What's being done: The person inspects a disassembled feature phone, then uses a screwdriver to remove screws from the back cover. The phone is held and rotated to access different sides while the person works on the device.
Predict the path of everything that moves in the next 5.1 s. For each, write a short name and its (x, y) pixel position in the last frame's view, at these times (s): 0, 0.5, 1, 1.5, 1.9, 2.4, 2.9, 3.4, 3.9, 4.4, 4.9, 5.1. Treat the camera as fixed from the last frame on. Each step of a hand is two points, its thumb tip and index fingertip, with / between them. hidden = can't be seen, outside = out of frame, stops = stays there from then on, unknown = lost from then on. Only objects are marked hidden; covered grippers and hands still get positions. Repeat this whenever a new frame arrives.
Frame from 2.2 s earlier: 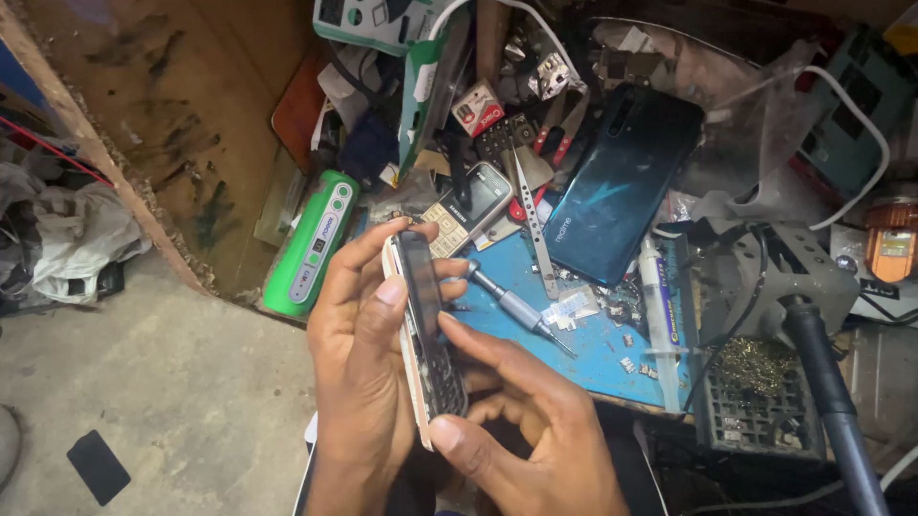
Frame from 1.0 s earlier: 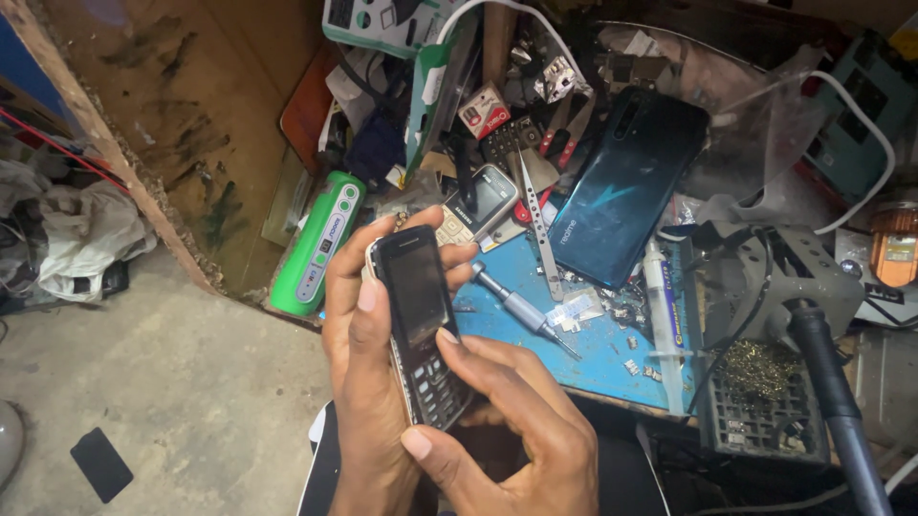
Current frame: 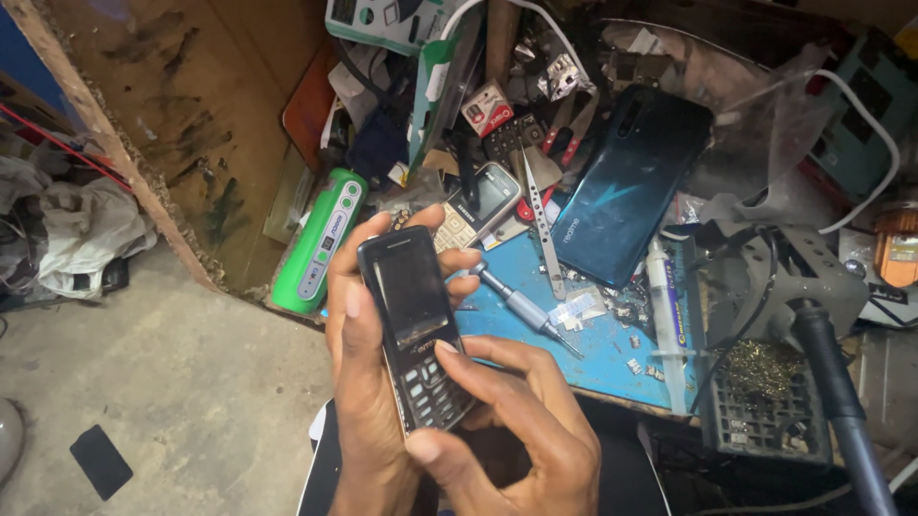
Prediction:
black and white keypad feature phone: (416, 331) (420, 341) (423, 336) (430, 332) (422, 330) (426, 337) (428, 340) (442, 346) (449, 345) (442, 338) (412, 337) (412, 335)
left hand: (343, 293)/(384, 217) (345, 276)/(392, 222) (336, 277)/(404, 219) (379, 276)/(397, 228) (378, 261)/(386, 221) (397, 269)/(384, 231) (407, 270)/(389, 239) (432, 279)/(410, 243) (444, 281)/(422, 247) (416, 273)/(401, 242) (394, 266)/(383, 231) (384, 265)/(379, 226)
right hand: (408, 434)/(447, 353) (463, 397)/(473, 341) (473, 387)/(477, 341) (436, 416)/(468, 325) (482, 381)/(459, 332) (444, 414)/(450, 341) (460, 388)/(448, 330) (469, 371)/(458, 337) (471, 376)/(497, 330) (471, 378)/(483, 344) (462, 405)/(446, 349) (438, 418)/(442, 355)

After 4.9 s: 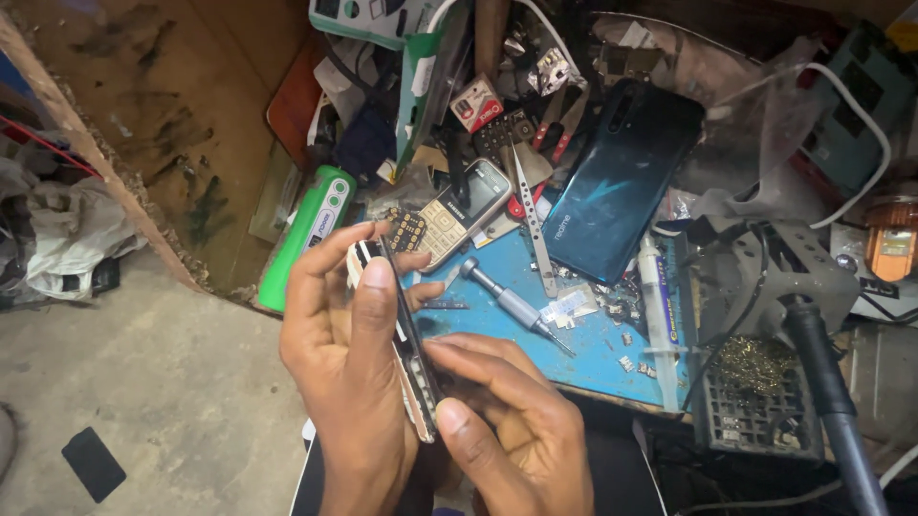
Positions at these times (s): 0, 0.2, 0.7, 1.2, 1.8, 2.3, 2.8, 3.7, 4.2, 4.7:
black and white keypad feature phone: (399, 338) (399, 336) (387, 331) (397, 341) (422, 341) (426, 342) (418, 333) (416, 347) (431, 348) (437, 356)
left hand: (378, 266)/(368, 230) (367, 265)/(364, 226) (320, 277)/(348, 225) (329, 278)/(359, 230) (346, 279)/(412, 222) (360, 297)/(392, 235) (345, 287)/(385, 238) (348, 297)/(371, 258) (369, 290)/(381, 258) (425, 297)/(405, 256)
right hand: (450, 406)/(435, 349) (426, 419)/(432, 355) (394, 445)/(415, 373) (447, 401)/(450, 359) (466, 389)/(475, 343) (469, 388)/(480, 341) (430, 414)/(465, 324) (427, 433)/(450, 352) (433, 426)/(460, 346) (483, 396)/(446, 336)

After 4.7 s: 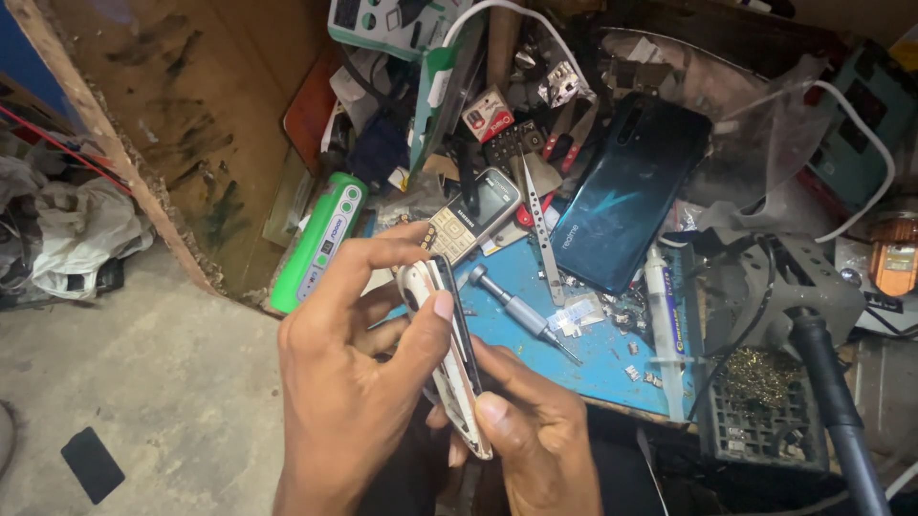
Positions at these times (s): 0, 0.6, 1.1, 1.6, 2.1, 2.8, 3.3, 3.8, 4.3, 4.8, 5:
black and white keypad feature phone: (449, 358) (440, 362) (438, 362) (447, 349) (493, 352) (529, 385) (524, 393) (532, 399) (520, 378) (513, 369) (515, 365)
left hand: (440, 300)/(420, 259) (438, 298)/(399, 259) (438, 297)/(402, 266) (404, 281)/(419, 253) (425, 309)/(427, 251) (472, 397)/(514, 278) (467, 404)/(494, 292) (493, 373)/(514, 309) (482, 347)/(488, 268) (477, 340)/(483, 306) (478, 333)/(487, 273)
right hand: (493, 399)/(456, 339) (488, 392)/(437, 341) (490, 387)/(432, 346) (526, 382)/(440, 333) (589, 340)/(480, 316) (602, 370)/(519, 354) (606, 380)/(539, 343) (583, 406)/(569, 371) (616, 371)/(512, 356) (602, 367)/(508, 338) (604, 360)/(507, 337)

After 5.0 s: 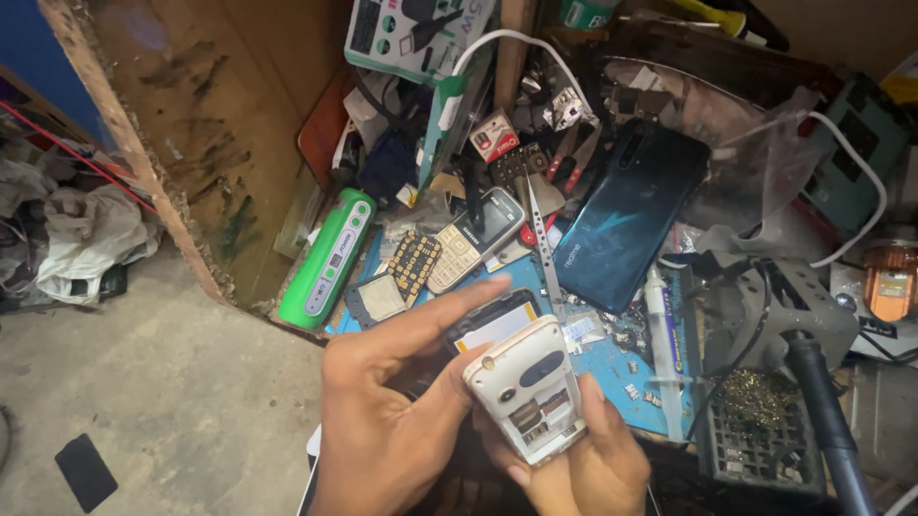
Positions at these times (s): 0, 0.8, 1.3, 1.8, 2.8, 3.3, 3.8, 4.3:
black and white keypad feature phone: (519, 383) (514, 369) (505, 360) (486, 351) (458, 352) (453, 358) (458, 364) (494, 355)
left hand: (485, 351)/(494, 293) (429, 311)/(488, 276) (450, 304)/(460, 263) (426, 296)/(461, 246) (385, 293)/(434, 253) (419, 297)/(437, 264) (405, 325)/(427, 296) (450, 315)/(466, 280)
right hand: (606, 378)/(510, 354) (596, 368)/(517, 337) (542, 395)/(513, 339) (485, 407)/(511, 327) (480, 420)/(494, 339) (503, 400)/(507, 365) (489, 408)/(503, 374) (534, 388)/(540, 372)

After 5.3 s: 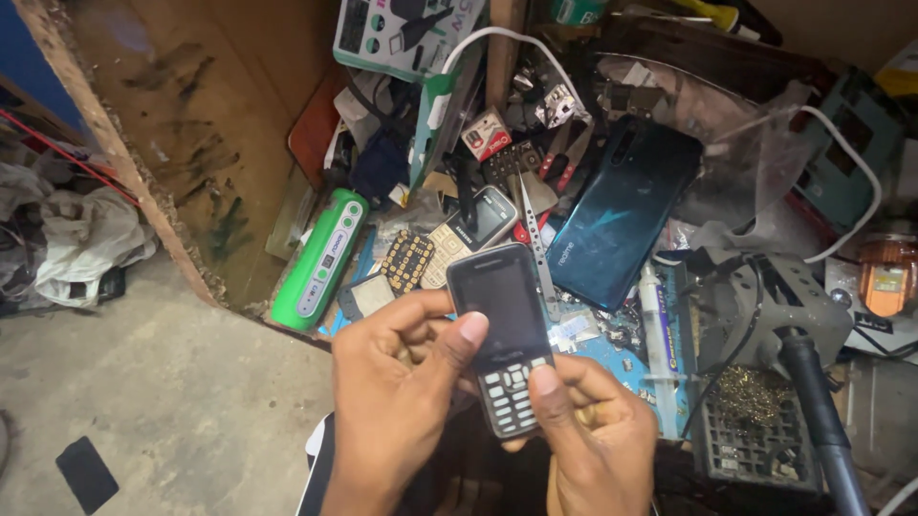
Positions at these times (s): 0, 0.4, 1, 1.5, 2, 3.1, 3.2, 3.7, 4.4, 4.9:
black and white keypad feature phone: (505, 340) (489, 328) (479, 301) (501, 304) (488, 303) (456, 327) (458, 330) (465, 337) (449, 350) (477, 352)
left hand: (476, 321)/(477, 311) (463, 305)/(462, 293) (478, 321)/(474, 306) (499, 326)/(500, 309) (505, 329)/(491, 317) (422, 313)/(441, 288) (423, 319)/(440, 295) (433, 335)/(446, 295) (356, 317)/(400, 293) (388, 337)/(393, 263)
right hand: (542, 372)/(519, 367) (529, 372)/(508, 353) (518, 379)/(509, 354) (533, 375)/(533, 359) (510, 383)/(531, 345) (493, 395)/(507, 387) (494, 389)/(512, 384) (509, 390)/(540, 381) (495, 397)/(521, 374) (513, 396)/(546, 380)

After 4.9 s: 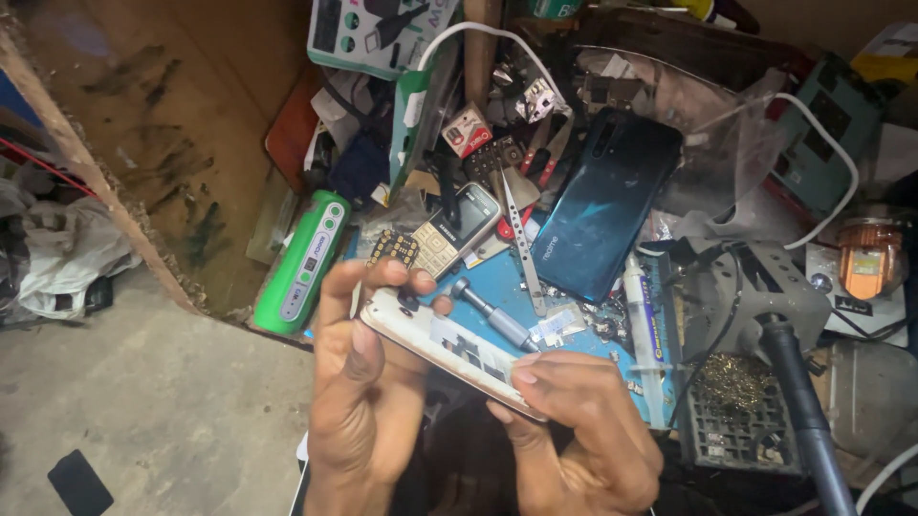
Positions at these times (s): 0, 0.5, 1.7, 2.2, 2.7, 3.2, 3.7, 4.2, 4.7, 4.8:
black and white keypad feature phone: (450, 353) (425, 368) (465, 377) (426, 354) (439, 348) (428, 337) (453, 321) (427, 337) (383, 347) (398, 353)
left hand: (356, 342)/(364, 266) (325, 336)/(347, 313) (447, 408)/(387, 285) (392, 382)/(319, 268) (378, 300)/(386, 255) (364, 288)/(380, 275) (366, 300)/(388, 263) (368, 301)/(379, 271) (320, 290)/(332, 272) (336, 290)/(352, 272)
right hand: (489, 396)/(520, 379) (464, 416)/(504, 381) (495, 392)/(551, 383) (566, 356)/(522, 327) (512, 388)/(507, 363) (558, 353)/(506, 331) (525, 370)/(530, 343) (499, 377)/(488, 366) (603, 333)/(602, 309) (584, 334)/(585, 307)

